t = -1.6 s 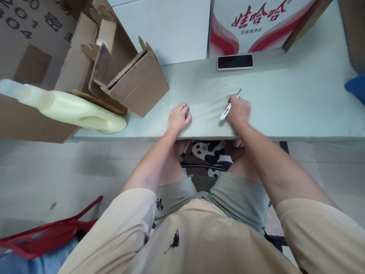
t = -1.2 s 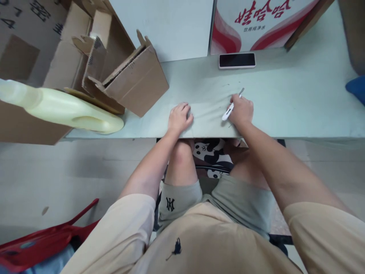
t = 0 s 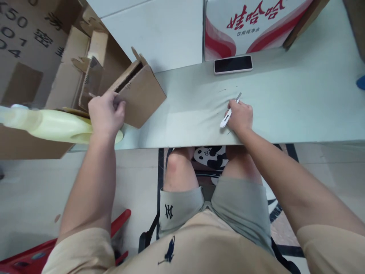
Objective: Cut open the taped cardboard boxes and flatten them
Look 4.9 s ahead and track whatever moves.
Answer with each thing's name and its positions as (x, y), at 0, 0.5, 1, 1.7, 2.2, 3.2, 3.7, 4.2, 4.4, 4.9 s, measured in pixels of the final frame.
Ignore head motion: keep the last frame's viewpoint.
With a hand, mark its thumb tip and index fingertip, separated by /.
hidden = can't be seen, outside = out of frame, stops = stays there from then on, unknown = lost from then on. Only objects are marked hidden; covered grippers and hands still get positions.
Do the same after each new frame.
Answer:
small brown cardboard box: (137, 93) (207, 123) (205, 121) (205, 112) (206, 117) (196, 102) (213, 119) (220, 119) stops
white utility knife: (229, 113) (267, 109) (232, 130) (232, 94) (266, 117) (233, 142) (238, 141) (267, 159) (286, 171) (264, 167)
left hand: (127, 103)/(122, 99) (181, 131)/(183, 135) (181, 136)/(188, 138) (183, 129)/(184, 131) (186, 122)/(180, 103) (169, 116)/(179, 121) (193, 129)/(194, 128) (225, 104)/(231, 93) stops
right hand: (229, 113)/(227, 110) (251, 99)/(252, 99) (224, 124)/(226, 119) (211, 94)/(224, 88) (246, 109)/(256, 102) (213, 134)/(225, 126) (223, 135)/(233, 131) unknown

